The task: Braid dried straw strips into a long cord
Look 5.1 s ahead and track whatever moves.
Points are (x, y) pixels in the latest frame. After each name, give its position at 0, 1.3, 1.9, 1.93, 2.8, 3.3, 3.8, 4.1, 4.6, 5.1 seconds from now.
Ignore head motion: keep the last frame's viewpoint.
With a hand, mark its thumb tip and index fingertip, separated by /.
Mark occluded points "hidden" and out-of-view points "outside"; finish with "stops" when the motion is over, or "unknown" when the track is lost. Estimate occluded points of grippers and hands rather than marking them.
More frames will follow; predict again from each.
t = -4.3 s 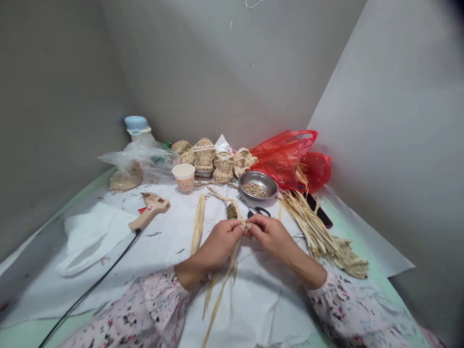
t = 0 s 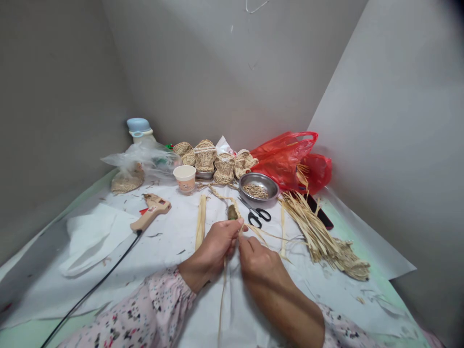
wide dried straw strip: (283, 227) (294, 186) (266, 216) (266, 216) (236, 278) (236, 276) (249, 280) (246, 279) (245, 280) (237, 280)
left hand: (244, 217)/(244, 231) (246, 222)/(245, 233) (244, 220)/(242, 232) (244, 219)/(242, 232) (244, 220)/(240, 232) (245, 221)/(240, 234) (245, 219)/(241, 230) (245, 219)/(240, 230) (246, 225)/(242, 234) (250, 226)/(250, 238)
right hand: (251, 256)/(240, 249) (282, 203)/(283, 206) (258, 233)/(253, 234) (258, 234)/(253, 236) (261, 226)/(253, 223) (252, 227)/(247, 227) (252, 227)/(246, 223) (252, 228)/(244, 224) (251, 229)/(246, 225) (255, 229)/(246, 228)

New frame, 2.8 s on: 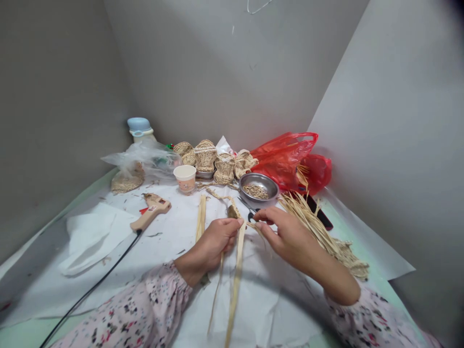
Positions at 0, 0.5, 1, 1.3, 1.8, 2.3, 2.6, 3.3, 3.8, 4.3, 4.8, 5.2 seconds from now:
braided straw cord with loose ends: (241, 223) (243, 225) (242, 224) (242, 224) (244, 225) (245, 225) (246, 228) (247, 228) (246, 225) (247, 224) (252, 221) (248, 223)
wide dried straw strip: (236, 278) (236, 276) (249, 280) (246, 279) (246, 280) (237, 280) (237, 281) hidden hidden hidden hidden hidden
left hand: (244, 220)/(240, 232) (246, 222)/(240, 234) (246, 219)/(242, 230) (246, 219)/(240, 230) (247, 225)/(242, 235) (251, 226)/(250, 238) (252, 231)/(251, 242) (247, 232)/(245, 245) (245, 230)/(242, 243) (251, 248)/(248, 253) (251, 233)/(249, 240) (250, 222)/(249, 236)
right hand: (261, 227)/(253, 223) (252, 227)/(248, 227) (252, 227)/(246, 223) (252, 228)/(244, 224) (252, 230)/(247, 225) (255, 229)/(246, 228) (256, 230)/(250, 234) (252, 231)/(250, 236) (252, 228)/(249, 234) (249, 225)/(247, 229) (251, 222)/(252, 224) (250, 226)/(250, 230)

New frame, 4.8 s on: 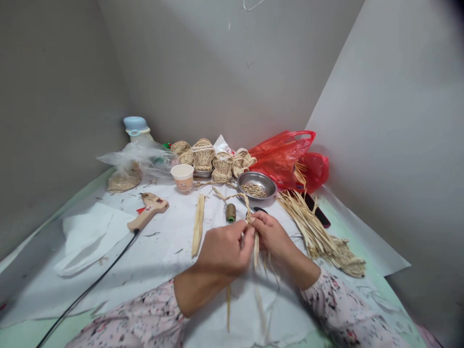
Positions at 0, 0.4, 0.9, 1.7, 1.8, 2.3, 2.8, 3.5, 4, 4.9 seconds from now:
braided straw cord with loose ends: (249, 219) (246, 221) (243, 225) (236, 225) (237, 225) (239, 224) (244, 227) (246, 231) (244, 230) (243, 226)
left hand: (248, 231)/(247, 238) (247, 221)/(246, 235) (246, 229)/(242, 242) (241, 222)/(232, 234) (240, 221)/(236, 232) (245, 222)/(244, 233) (250, 229)/(248, 239) (248, 234)/(246, 247) (246, 233)/(245, 244) (240, 230)/(239, 240)
right hand: (249, 220)/(249, 223) (247, 224)/(247, 228) (249, 228)/(242, 232) (243, 241)/(232, 232) (242, 245)/(232, 234) (256, 219)/(248, 216) (252, 228)/(247, 234) (251, 240)/(252, 248) (250, 235)/(247, 240) (248, 229)/(246, 234)

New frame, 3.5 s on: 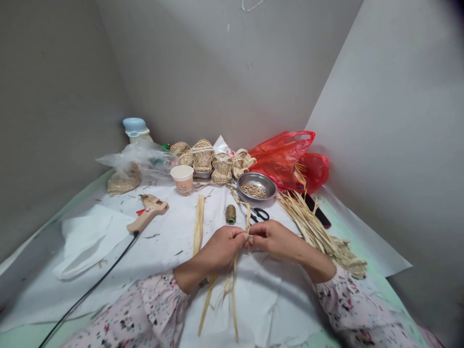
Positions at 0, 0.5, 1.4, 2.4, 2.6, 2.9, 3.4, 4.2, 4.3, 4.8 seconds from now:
braided straw cord with loose ends: (246, 233) (245, 231) (243, 227) (249, 222) (250, 222) (249, 223) (246, 229) (242, 229) stops
left hand: (249, 236)/(246, 249) (247, 234)/(245, 246) (240, 231)/(240, 242) (247, 247)/(247, 251) (253, 247)/(248, 254) (243, 218)/(244, 222) (249, 229)/(242, 246) (247, 228)/(245, 242) (246, 227)/(241, 240) (244, 222)/(244, 234)
right hand: (252, 241)/(253, 250) (250, 236)/(248, 242) (249, 230)/(246, 235) (247, 223)/(247, 230) (249, 222)/(251, 228) (249, 223)/(251, 228) (247, 230)/(250, 239) (253, 234)/(250, 241) (251, 236)/(248, 241) (244, 250)/(238, 248)

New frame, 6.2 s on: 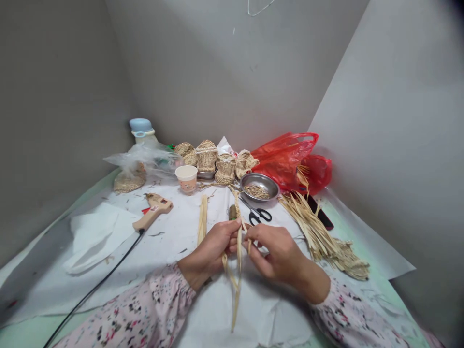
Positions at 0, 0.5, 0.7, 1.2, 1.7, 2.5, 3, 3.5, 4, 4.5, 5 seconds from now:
thin dried straw strip: (249, 244) (272, 268) (276, 248) (247, 276) (247, 281) (248, 281) hidden hidden hidden hidden hidden
left hand: (246, 220)/(243, 233) (247, 220)/(243, 232) (245, 219)/(242, 230) (246, 219)/(241, 231) (249, 226)/(245, 235) (251, 228)/(244, 237) (246, 232)/(241, 237) (249, 233)/(248, 241) (247, 231)/(244, 240) stops
right hand: (251, 247)/(245, 245) (260, 259)/(236, 248) (268, 237)/(247, 222) (284, 202)/(264, 209) (252, 227)/(248, 230) (253, 228)/(250, 231) (253, 228)/(250, 230) (250, 228)/(248, 233) stops

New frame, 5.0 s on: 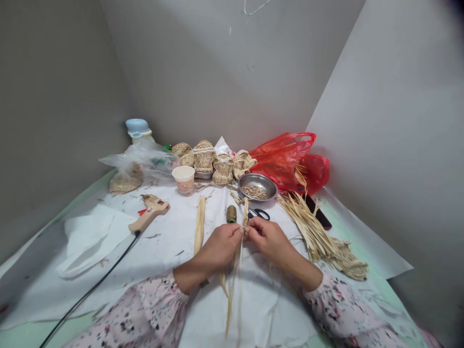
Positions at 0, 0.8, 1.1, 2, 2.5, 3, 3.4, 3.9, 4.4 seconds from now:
left hand: (246, 230)/(243, 243) (249, 242)/(246, 252) (250, 246)/(247, 252) (247, 221)/(246, 235) (252, 229)/(245, 242) (245, 228)/(243, 241) (241, 226)/(234, 241) (244, 222)/(242, 235) (246, 230)/(241, 241)
right hand: (249, 229)/(247, 236) (250, 223)/(250, 229) (248, 222)/(250, 229) (247, 227)/(251, 235) (247, 230)/(250, 235) (251, 229)/(250, 237) (245, 241)/(241, 245) (250, 241)/(247, 246) (243, 229)/(248, 243)

